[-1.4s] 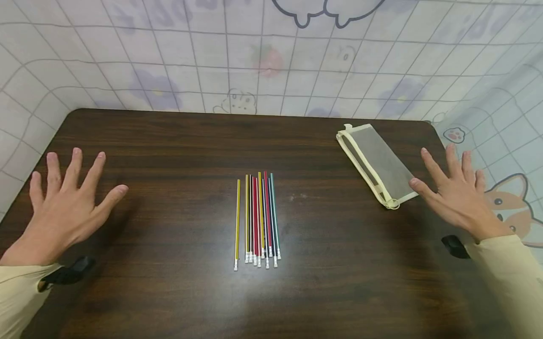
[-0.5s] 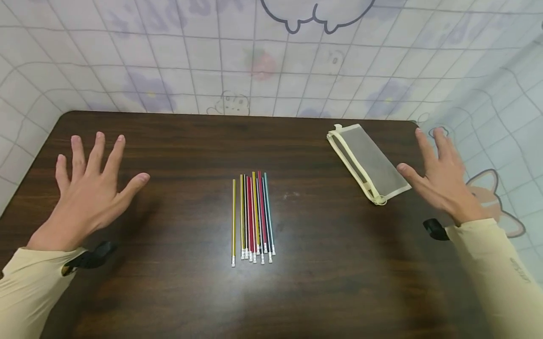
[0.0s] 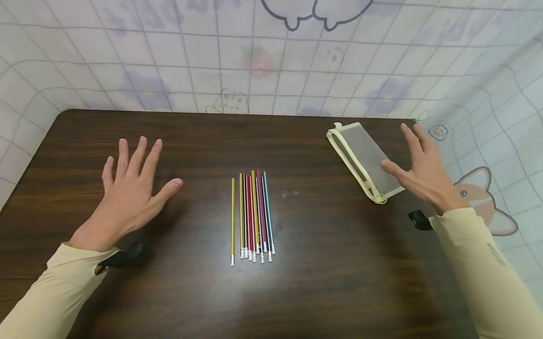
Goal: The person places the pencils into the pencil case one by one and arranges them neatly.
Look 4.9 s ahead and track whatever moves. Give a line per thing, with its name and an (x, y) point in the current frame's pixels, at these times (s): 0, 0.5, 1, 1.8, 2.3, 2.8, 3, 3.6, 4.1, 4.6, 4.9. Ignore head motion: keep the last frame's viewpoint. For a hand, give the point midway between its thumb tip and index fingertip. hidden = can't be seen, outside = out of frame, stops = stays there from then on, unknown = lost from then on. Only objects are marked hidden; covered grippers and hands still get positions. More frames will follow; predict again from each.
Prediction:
cream mesh zipper pencil case: (365, 162) (365, 162) (365, 162) (363, 170) (365, 173) (363, 180) (363, 180) (361, 183) (355, 186) (356, 190) (352, 191)
left hand: (172, 162) (206, 176) (223, 185) unknown
right hand: (388, 144) (364, 152) (353, 160) (358, 164) (355, 165) (358, 167) (360, 167) (362, 170) (359, 176) (353, 180) (350, 182)

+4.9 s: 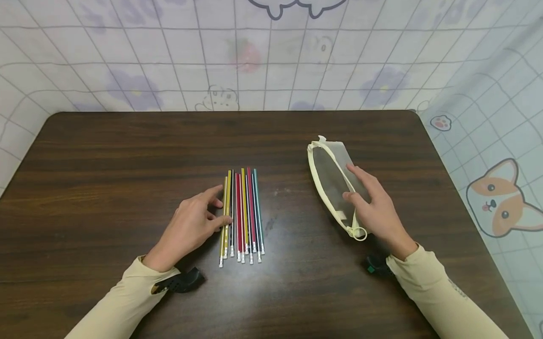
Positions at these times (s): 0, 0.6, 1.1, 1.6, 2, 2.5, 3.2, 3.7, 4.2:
cream mesh zipper pencil case: (337, 187) (334, 189) (334, 189) (334, 190) (333, 193) (331, 193) stops
yellow striped pencil: (223, 222) (218, 227) (220, 224) (226, 215) (241, 213) (259, 206) (286, 201) (297, 198) (310, 200)
left hand: (228, 203) (226, 210) (227, 209) (231, 201) (245, 197) (261, 191) (286, 183) (296, 181) (309, 183)

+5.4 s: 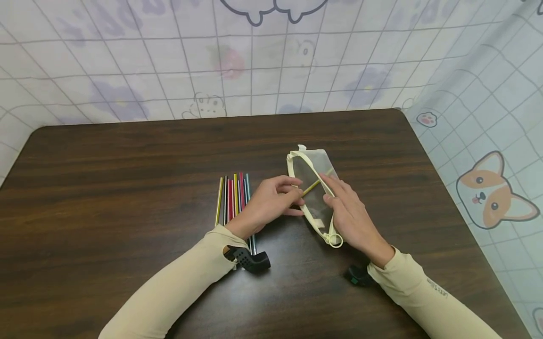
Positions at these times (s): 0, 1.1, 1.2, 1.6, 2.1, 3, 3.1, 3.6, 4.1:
cream mesh zipper pencil case: (316, 195) (314, 199) (314, 199) (316, 198) (314, 199) (311, 199) (309, 198) (308, 202) (308, 204)
yellow striped pencil: (300, 196) (303, 199) (304, 200) (305, 203) (311, 198) stops
left hand: (300, 186) (297, 201) (297, 202) (302, 202) (308, 196) (249, 181) (243, 181) (228, 183) (225, 183)
right hand: (320, 183) (316, 187) (316, 188) (316, 188) (316, 189) (317, 185) (317, 184) (312, 188) (306, 194)

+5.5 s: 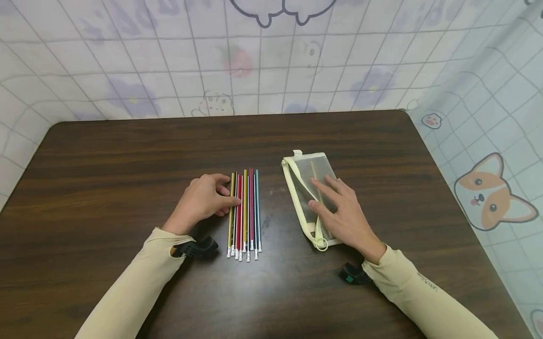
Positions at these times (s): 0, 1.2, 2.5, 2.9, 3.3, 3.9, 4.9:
yellow striped pencil: (231, 215) (229, 211) (282, 199) (290, 189) (299, 190) (307, 196) (316, 197)
left hand: (236, 190) (235, 184) (274, 173) (278, 164) (287, 167) (298, 178) (265, 171)

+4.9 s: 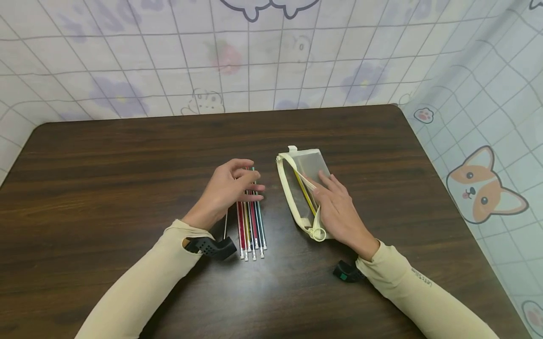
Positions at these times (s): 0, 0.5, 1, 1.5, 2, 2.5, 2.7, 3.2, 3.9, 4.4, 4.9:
black striped pencil: (227, 217) (227, 217) (227, 217) (227, 217) (227, 217) (227, 217) (227, 217) (218, 208) (229, 204) (253, 205) (278, 202)
left hand: (256, 169) (232, 172) (225, 173) (226, 177) (227, 179) (227, 180) (228, 181) (230, 190) (231, 184) (245, 179) (264, 175)
right hand: (311, 181) (310, 179) (315, 176) (311, 178) (298, 189) stops

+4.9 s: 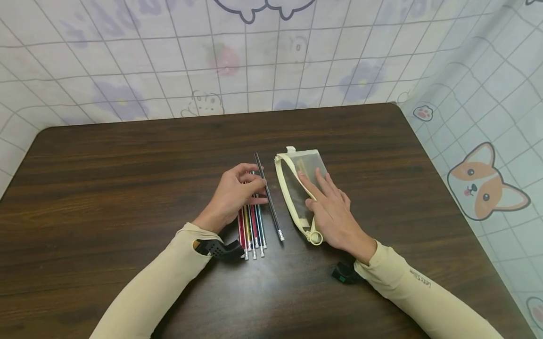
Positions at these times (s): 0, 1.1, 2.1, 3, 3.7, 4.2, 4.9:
black striped pencil: (269, 197) (294, 193) hidden hidden hidden hidden hidden
left hand: (263, 175) (287, 176) (270, 172) (240, 182) (238, 193) (241, 193) (243, 188)

